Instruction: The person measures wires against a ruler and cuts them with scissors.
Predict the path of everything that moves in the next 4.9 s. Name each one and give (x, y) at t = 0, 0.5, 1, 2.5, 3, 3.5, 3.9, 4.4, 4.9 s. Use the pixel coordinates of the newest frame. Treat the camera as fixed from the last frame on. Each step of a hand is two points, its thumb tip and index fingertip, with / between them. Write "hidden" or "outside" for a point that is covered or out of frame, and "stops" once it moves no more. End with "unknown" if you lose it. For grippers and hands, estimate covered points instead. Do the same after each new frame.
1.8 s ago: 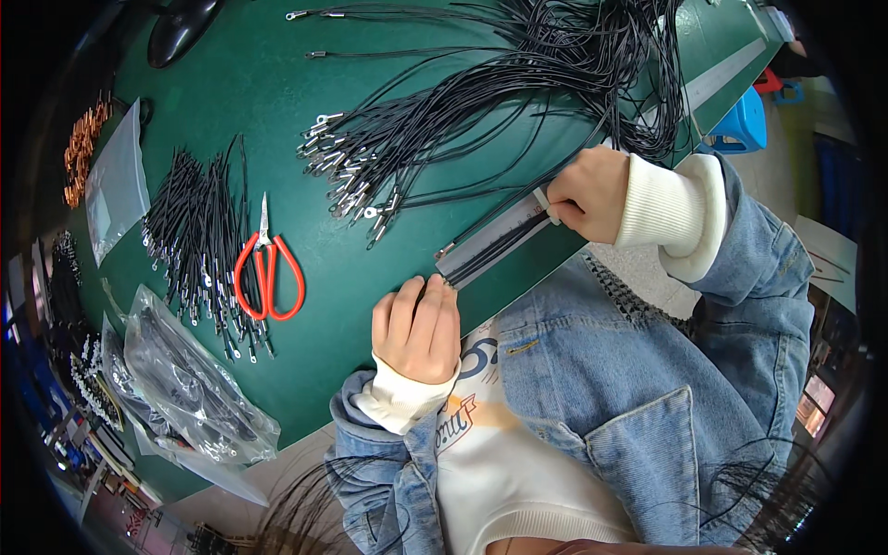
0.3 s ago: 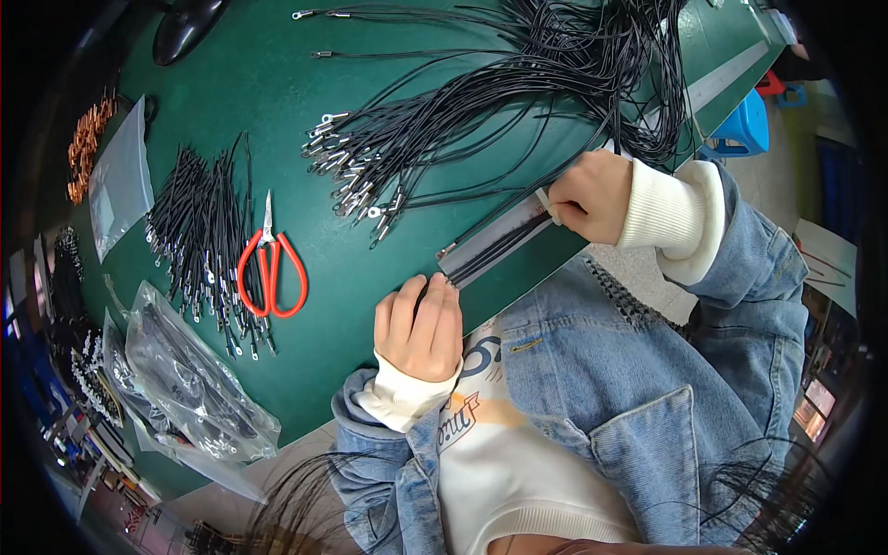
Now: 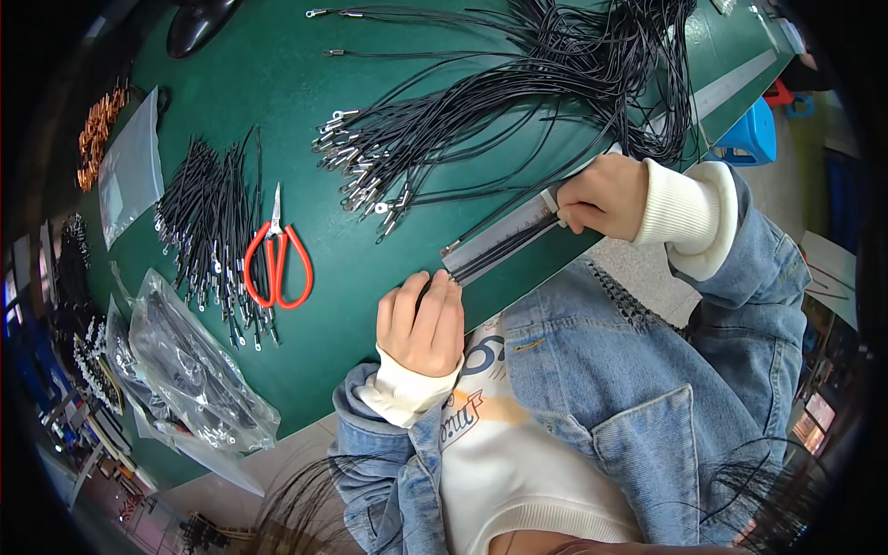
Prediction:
right hand: (571, 214)/(582, 225) (570, 214)/(581, 224) (567, 213)/(575, 224) (552, 207)/(559, 201) (546, 206)/(554, 200) (559, 208)/(565, 217) (557, 204)/(571, 210) (560, 205)/(570, 214) (563, 216)/(567, 222)

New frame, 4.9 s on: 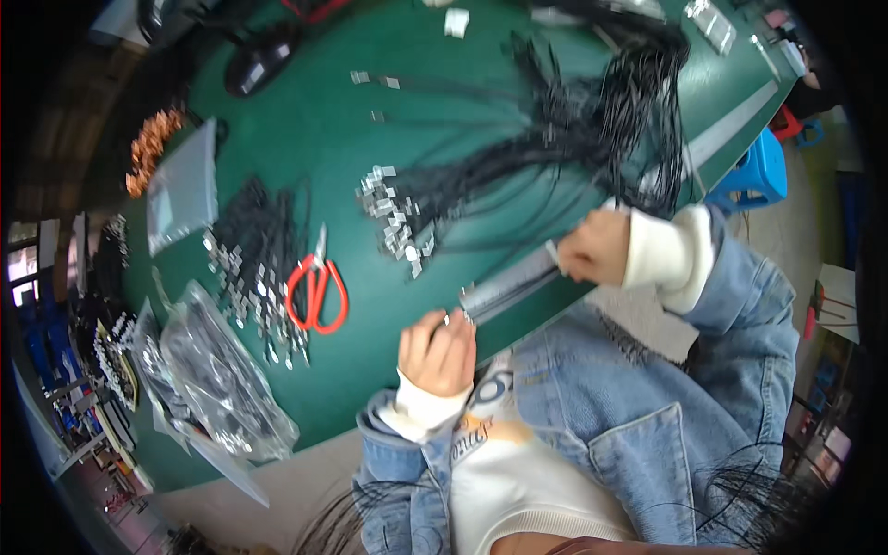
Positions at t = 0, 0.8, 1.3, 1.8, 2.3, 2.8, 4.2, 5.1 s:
red-handled scissors: (318, 283) (318, 283) (294, 301) (516, 331) (540, 301) (543, 299) (545, 298) (533, 302)
small bunch of black wires: (516, 293) (516, 294) (487, 244) (482, 244) (485, 249) (485, 252) (488, 259) (505, 263)
left hand: (464, 329)/(468, 323) (397, 320)/(387, 308) (311, 308)/(300, 305) (513, 346)/(519, 311) (536, 313)/(529, 282) (540, 310)/(530, 288) (538, 305)/(532, 287) (543, 294)/(548, 304)
right hand: (570, 263)/(575, 269) (572, 266)/(580, 273) (544, 238)/(555, 250) (539, 233)/(549, 249) (546, 241)/(552, 253) (548, 246)/(553, 255) (546, 249)/(555, 257) (528, 246)/(535, 254)

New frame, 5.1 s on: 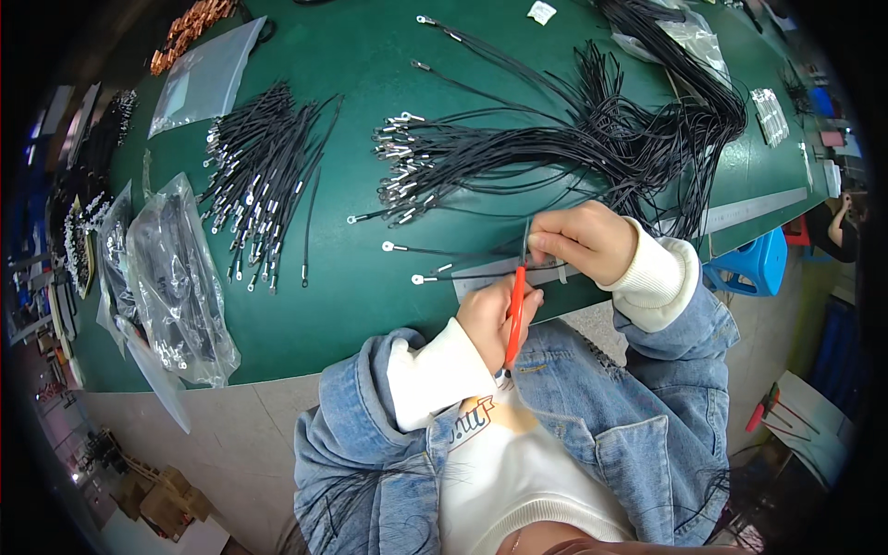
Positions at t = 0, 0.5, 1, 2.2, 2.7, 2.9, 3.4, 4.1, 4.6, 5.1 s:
red-handled scissors: (518, 298) (337, 262) (337, 243) (341, 255) (379, 237) (399, 226) (315, 265) (348, 262) (320, 243) (318, 242)
small bunch of black wires: (506, 250) (499, 224) (521, 191) (527, 198) (545, 199) (549, 199) (547, 196) (619, 152) (585, 180) (550, 210)
short black wire pieces: hidden hidden hidden hidden (441, 208) (454, 208) (361, 242) (299, 245) hidden hidden
left hand: (532, 293)/(532, 305) (363, 260)/(344, 236) (352, 228)/(348, 221) (354, 236)/(348, 232) (400, 261)/(372, 223) (403, 251)/(389, 227) (311, 270)/(302, 265) (349, 265)/(335, 244) (338, 267)/(326, 248) (506, 339)/(509, 323)
right hand: (536, 241)/(538, 252) (509, 236)/(511, 247) (509, 207)/(510, 227) (521, 214)/(518, 234) (541, 211)/(545, 239) (541, 209)/(546, 237) (541, 208)/(545, 235) (626, 152)/(610, 152) (565, 293)/(548, 254) (516, 220)/(517, 210)

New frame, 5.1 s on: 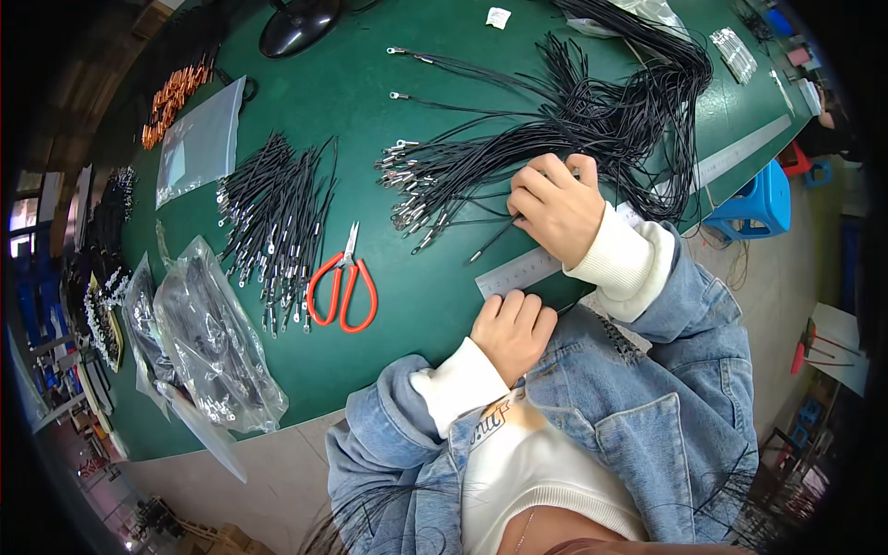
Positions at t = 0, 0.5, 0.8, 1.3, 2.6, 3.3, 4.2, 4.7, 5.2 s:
small bunch of black wires: (551, 202) (526, 237) (495, 276) (501, 291) stops
left hand: (540, 333)/(539, 317) (568, 317)/(572, 306) (486, 309)/(482, 277) (498, 295)/(493, 284) (463, 316)/(466, 308) (475, 313)/(477, 306) (477, 315)/(480, 303) (478, 315)/(480, 304) (470, 324)/(473, 311)
right hand: (523, 219)/(522, 210) (545, 241)/(537, 229) (530, 266)/(520, 258) (526, 295)/(522, 278) (523, 282)/(534, 279) (512, 284)/(522, 281) (522, 276)/(529, 274) (535, 280)/(543, 277) (528, 283)/(539, 278)

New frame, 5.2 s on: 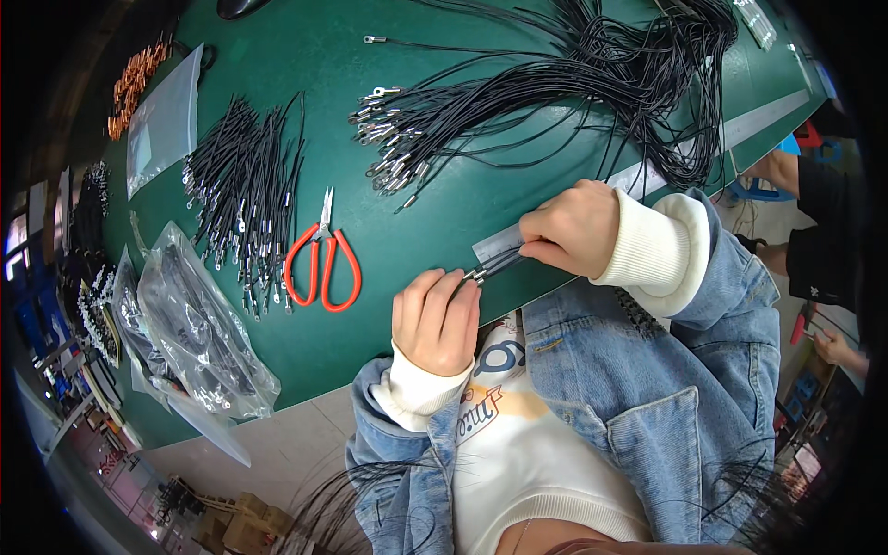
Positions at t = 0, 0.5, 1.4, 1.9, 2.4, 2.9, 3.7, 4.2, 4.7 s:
small bunch of black wires: (501, 259) (499, 261) (502, 258) (507, 256) (506, 255) (508, 256) (534, 245) stops
right hand: (533, 248)/(546, 243) (527, 249)/(538, 247) (522, 242)/(534, 238) (535, 238)/(546, 238) (538, 244)/(553, 236) (539, 244)/(551, 236) (595, 224)/(607, 224) (605, 226)/(615, 228) (601, 216)/(612, 219)

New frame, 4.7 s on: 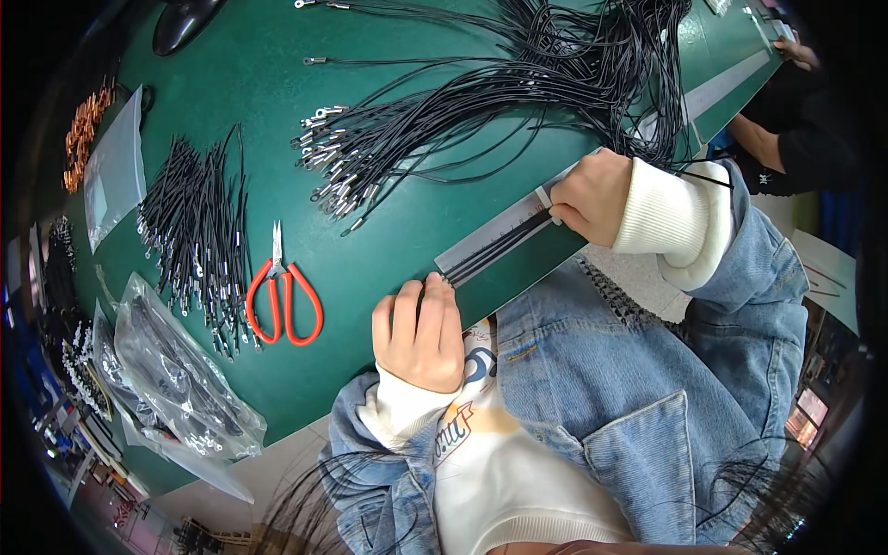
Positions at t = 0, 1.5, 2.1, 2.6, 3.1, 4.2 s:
red-handled scissors: (282, 287) (282, 287) (282, 287) (282, 287) (282, 287) (469, 327)
small bunch of black wires: (499, 247) (500, 246) (497, 244) (498, 244) (499, 243) (462, 190)
left hand: (444, 302)/(443, 284) (446, 298)/(443, 285) (441, 300)/(443, 282) (442, 299)/(445, 281) (444, 297)/(446, 279) (477, 350)/(475, 300)
right hand: (563, 209)/(575, 210) (570, 207)/(582, 211) (566, 202)/(577, 212) (563, 202)/(575, 205) (564, 198)/(577, 204) (549, 187)/(560, 203)

